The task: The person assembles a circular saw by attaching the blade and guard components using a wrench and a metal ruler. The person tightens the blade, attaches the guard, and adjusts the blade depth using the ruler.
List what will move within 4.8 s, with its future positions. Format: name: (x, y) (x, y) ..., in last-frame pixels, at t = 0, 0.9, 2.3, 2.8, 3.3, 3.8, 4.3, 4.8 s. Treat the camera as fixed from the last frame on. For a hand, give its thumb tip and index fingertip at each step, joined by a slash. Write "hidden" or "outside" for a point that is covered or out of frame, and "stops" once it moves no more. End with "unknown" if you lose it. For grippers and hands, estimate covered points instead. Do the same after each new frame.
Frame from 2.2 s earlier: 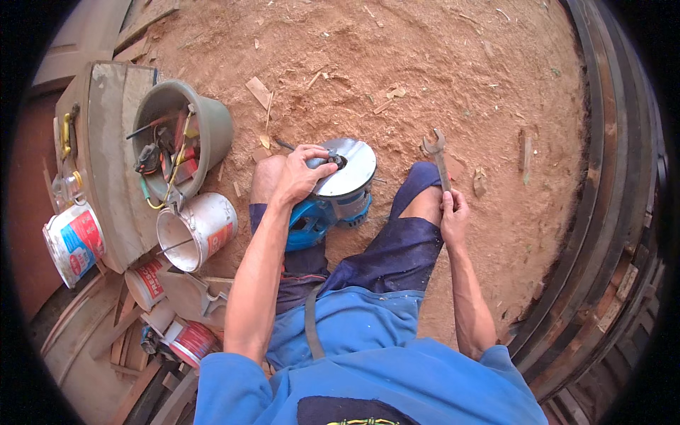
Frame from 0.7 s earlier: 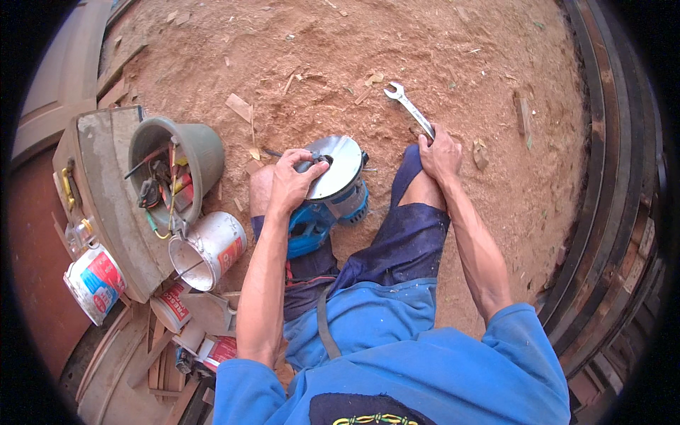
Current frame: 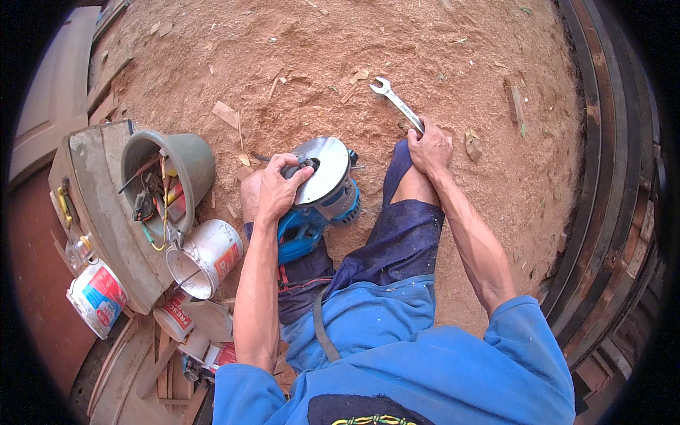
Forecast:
silver open-ended wrench: (401, 105) (403, 101) (410, 110) (410, 110) (405, 104) (409, 100) (366, 135) (354, 134)
left hand: (310, 170)/(298, 163) (308, 170)/(298, 164) (315, 167)/(305, 156) (324, 164)/(305, 152) (315, 160)/(298, 151) (313, 163)/(302, 160) (321, 164)/(307, 161) (311, 165)/(298, 157)
right hand: (412, 131)/(420, 120) (396, 135)/(407, 112) (362, 173)/(361, 173) (359, 162)/(360, 161) (414, 125)/(418, 124) (426, 127)/(423, 125) (389, 140)/(388, 129) (375, 132)/(372, 124)

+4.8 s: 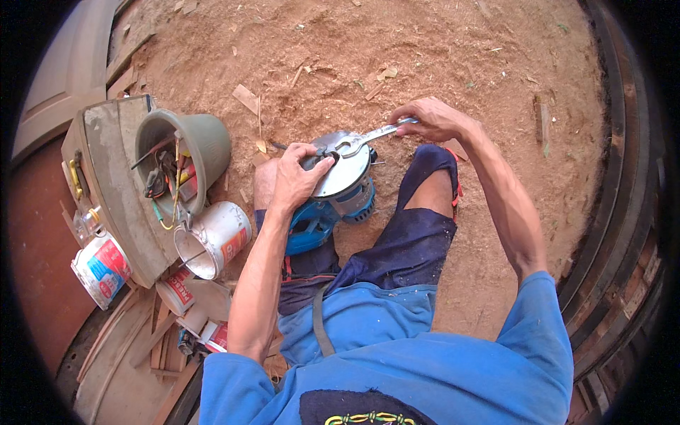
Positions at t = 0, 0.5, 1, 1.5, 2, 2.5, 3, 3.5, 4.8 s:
silver open-ended wrench: (376, 134) (365, 135) (363, 149) (356, 184) (356, 183) (323, 200) (310, 206) (323, 204) (462, 124)
left hand: (328, 160)/(316, 150) (325, 166)/(314, 155) (295, 224)/(300, 222) (302, 218)/(306, 219) (304, 216)/(307, 205) (309, 224)/(313, 202) (308, 222)/(310, 200) stops
right hand: (398, 134)/(395, 125) (380, 134)/(374, 125) (392, 151)/(383, 140) (415, 241)/(392, 228) (410, 223)/(391, 217) (350, 267)/(333, 262) (327, 265)/(301, 262) (369, 255)/(325, 245) (460, 160)/(455, 146)

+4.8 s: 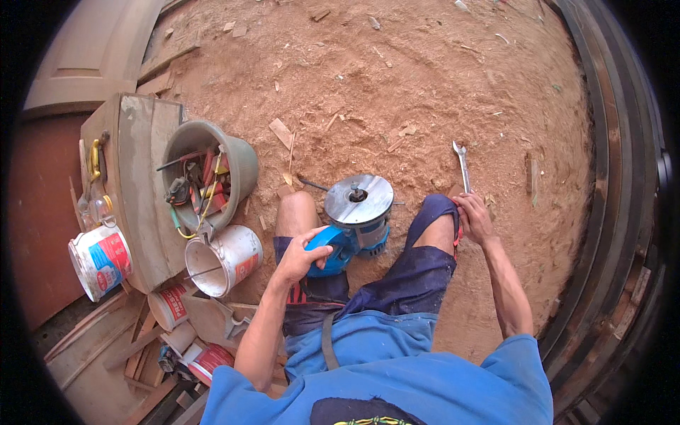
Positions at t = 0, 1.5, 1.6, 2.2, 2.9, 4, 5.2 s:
blue and silver electric router: (354, 224) (372, 227) (374, 228) (395, 208) (395, 209) (358, 240) (359, 257)
silver open-ended wrench: (465, 177) (408, 185) (412, 187) (436, 179) (439, 201) (400, 243) (402, 282)
left hand: (333, 250)/(333, 228) (331, 267)/(341, 238) (331, 267)/(343, 238) (351, 234)/(358, 210) (350, 227)/(360, 207) (385, 276)/(349, 252) (372, 287)/(342, 267)
right hand: (460, 208)/(457, 196) (386, 186)/(400, 198) (393, 187)/(405, 201) (424, 174)/(428, 189) (430, 184)/(426, 188) (388, 233)/(396, 231) (391, 277)/(391, 268)

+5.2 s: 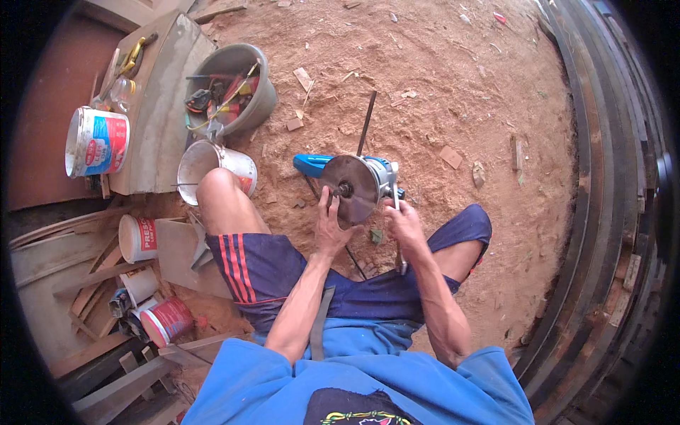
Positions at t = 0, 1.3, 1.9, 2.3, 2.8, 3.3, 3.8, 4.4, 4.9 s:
silver open-ended wrench: (397, 212) (398, 189) (366, 180) (352, 200) (341, 223) (335, 228) (320, 217) (346, 233) (350, 240)
left hand: (363, 228)/(337, 194) (368, 230)/(341, 199) (363, 230)/(340, 204) (355, 227)/(327, 209) (346, 226)/(325, 211) (342, 228)/(326, 210) stops
right hand: (386, 203)/(386, 199) (421, 203)/(420, 195) (387, 175)/(385, 175) (374, 198)/(378, 194) (363, 228)/(366, 226) (354, 235)/(357, 234) (330, 207)/(331, 204) (368, 240)/(362, 229) (371, 259)/(364, 242)

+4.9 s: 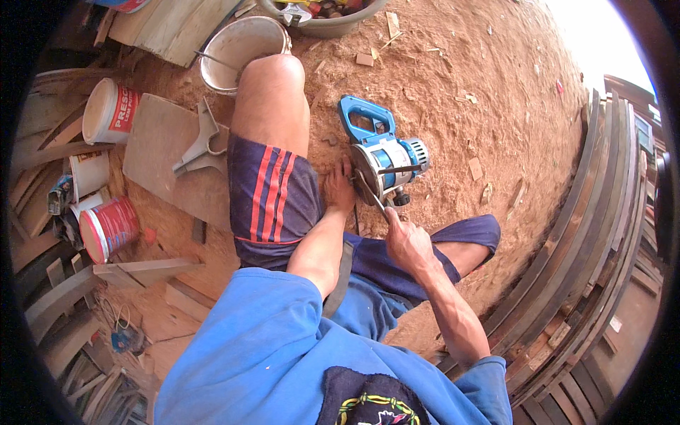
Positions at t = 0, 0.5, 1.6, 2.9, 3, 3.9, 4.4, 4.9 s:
blue and silver electric router: (385, 160) (383, 163) (385, 165) (382, 169) (382, 168) (378, 167) (370, 173) (367, 176)
silver open-ended wrench: (377, 203) (374, 207) (374, 215) (364, 213) (364, 214) (370, 220) (361, 235) (360, 236)
left hand: (347, 177)/(343, 154) (346, 180)/(342, 157) (388, 127)/(362, 110) (365, 102)/(336, 101) (366, 103)/(336, 102) (343, 120)/(335, 140) (337, 130)/(329, 145) (333, 130)/(324, 146)
right hand: (392, 231)/(390, 210) (388, 238)/(386, 216) (380, 236)/(387, 237) (364, 228)/(373, 234) (365, 228)/(373, 235) (368, 235)/(376, 243) (369, 250)/(367, 252) (367, 253)/(364, 256)

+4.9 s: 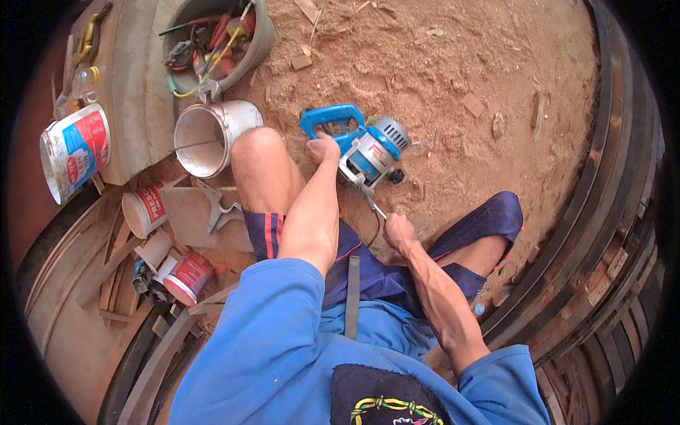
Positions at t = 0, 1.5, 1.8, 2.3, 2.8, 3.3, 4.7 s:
blue and silver electric router: (368, 153) (365, 156) (366, 156) (362, 158) (361, 160) (360, 158) (381, 141)
silver open-ended wrench: (379, 211) (375, 210) (375, 209) (372, 211) (369, 213) (366, 210) (382, 207)
left hand: (317, 129)/(319, 143) (313, 131)/(315, 145) (314, 132)/(316, 146) (309, 132)/(312, 149) (310, 132)/(312, 148) (309, 131)/(310, 147) (329, 116)/(335, 126)
right hand: (389, 225)/(389, 227) (374, 216)/(383, 206) (373, 215)/(385, 205) (372, 217)/(381, 206) (367, 218)/(378, 206) (365, 213)/(375, 202) (400, 228)/(402, 220)

